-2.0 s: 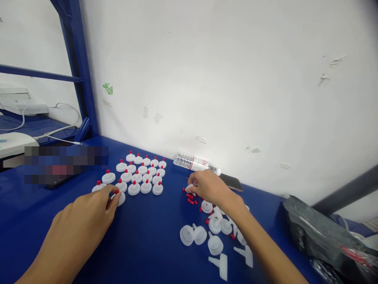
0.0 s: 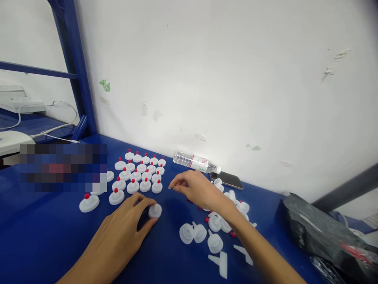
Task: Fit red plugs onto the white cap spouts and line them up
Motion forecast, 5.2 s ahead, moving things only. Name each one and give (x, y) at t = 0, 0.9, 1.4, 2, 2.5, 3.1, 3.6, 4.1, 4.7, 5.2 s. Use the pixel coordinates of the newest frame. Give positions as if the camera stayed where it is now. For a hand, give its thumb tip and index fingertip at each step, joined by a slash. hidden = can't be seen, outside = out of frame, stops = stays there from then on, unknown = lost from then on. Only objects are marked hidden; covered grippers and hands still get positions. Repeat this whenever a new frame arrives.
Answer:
white spout cap: (155, 211) (154, 212) (154, 205) (145, 200) (130, 196) (128, 198) stops
white spout cap: (198, 180) (198, 180) (198, 180) (198, 180) (197, 179) (197, 178) (157, 207) (158, 210) (157, 207) (157, 206)
left hand: (153, 213)/(156, 206) (151, 215)/(152, 217) (150, 212)/(146, 214) (146, 210)/(152, 213) (136, 202)/(140, 195) (137, 202)/(144, 197) (160, 205)/(163, 195) (155, 214)/(164, 213) stops
right hand: (178, 188)/(170, 190) (157, 208)/(150, 207) (157, 201)/(156, 201) (158, 198)/(142, 197) (192, 172)/(184, 171) (197, 175)/(196, 177) (157, 207)/(161, 197) (193, 178)/(194, 180) (179, 191)/(179, 193) (163, 197)/(159, 200)

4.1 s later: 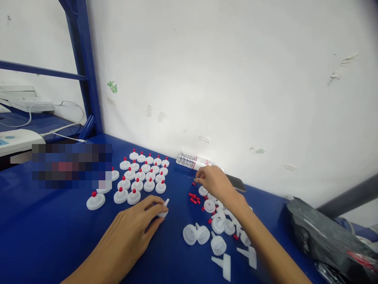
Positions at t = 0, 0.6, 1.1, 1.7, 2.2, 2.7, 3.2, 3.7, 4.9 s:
white spout cap: (163, 210) (161, 206) (162, 206) (162, 208) (163, 205) (153, 197) (147, 195) stops
white spout cap: (203, 191) hidden hidden hidden hidden hidden (203, 190) (172, 208) (170, 205)
left hand: (159, 213)/(168, 213) (158, 211)/(168, 210) (156, 213)/(169, 211) (156, 215)/(169, 215) (156, 215)/(168, 214) (150, 208)/(157, 200) (148, 203)/(153, 195) (158, 212)/(166, 200) (162, 224)/(178, 209)
right hand: (196, 179)/(197, 181) (183, 191)/(183, 193) (167, 197)/(164, 200) (163, 205)/(160, 208) (160, 200)/(161, 202) (175, 172)/(172, 183) (205, 185)/(206, 187) (173, 192)/(180, 196) (177, 196)/(177, 195)

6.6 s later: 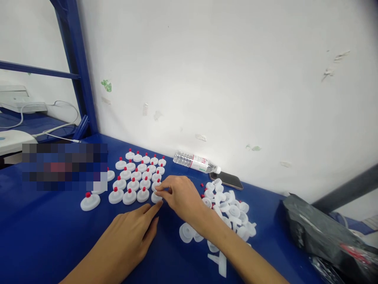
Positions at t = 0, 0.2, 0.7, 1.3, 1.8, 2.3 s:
white spout cap: (186, 233) (186, 233) (186, 233) (186, 233) (179, 233) (168, 223)
left hand: (154, 216)/(164, 205) (154, 216)/(164, 205) (154, 216)/(164, 206) (155, 217)/(166, 205) (173, 246)/(190, 237) (163, 224)/(175, 212)
right hand: (157, 193)/(153, 194) (158, 192)/(152, 193) (176, 177)/(173, 180) (207, 183)/(208, 184) (198, 192)/(199, 190) (185, 192)/(187, 195)

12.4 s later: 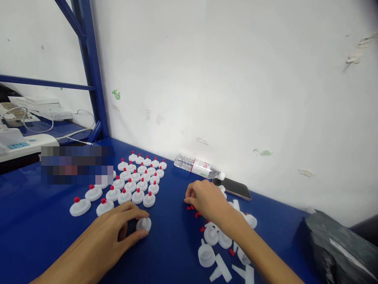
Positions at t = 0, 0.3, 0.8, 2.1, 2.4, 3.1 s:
white spout cap: (144, 226) (147, 225) (147, 228) (144, 234) (142, 240) (120, 210)
left hand: (147, 227)/(149, 219) (150, 229)/(152, 220) (148, 235)/(150, 230) (144, 224)/(149, 228) (145, 228)/(149, 235) (123, 202)/(123, 203)
right hand: (188, 200)/(189, 202) (184, 195)/(181, 198) (147, 220)/(141, 222) (144, 228)/(142, 227) (136, 241)/(141, 232) (211, 186)/(211, 186)

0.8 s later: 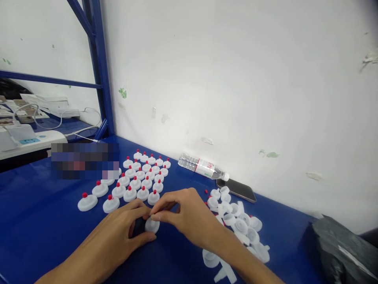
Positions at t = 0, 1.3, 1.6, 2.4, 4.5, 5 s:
white spout cap: (152, 226) (149, 232) (148, 237) (126, 207) stops
left hand: (153, 232)/(154, 227) (150, 222)/(154, 226) (150, 225)/(154, 232) (129, 199)/(129, 200) unknown
right hand: (153, 218)/(147, 219) (149, 226)/(147, 224) (142, 238)/(146, 229) (215, 187)/(215, 187) (185, 207)/(189, 212) (171, 230)/(175, 232)

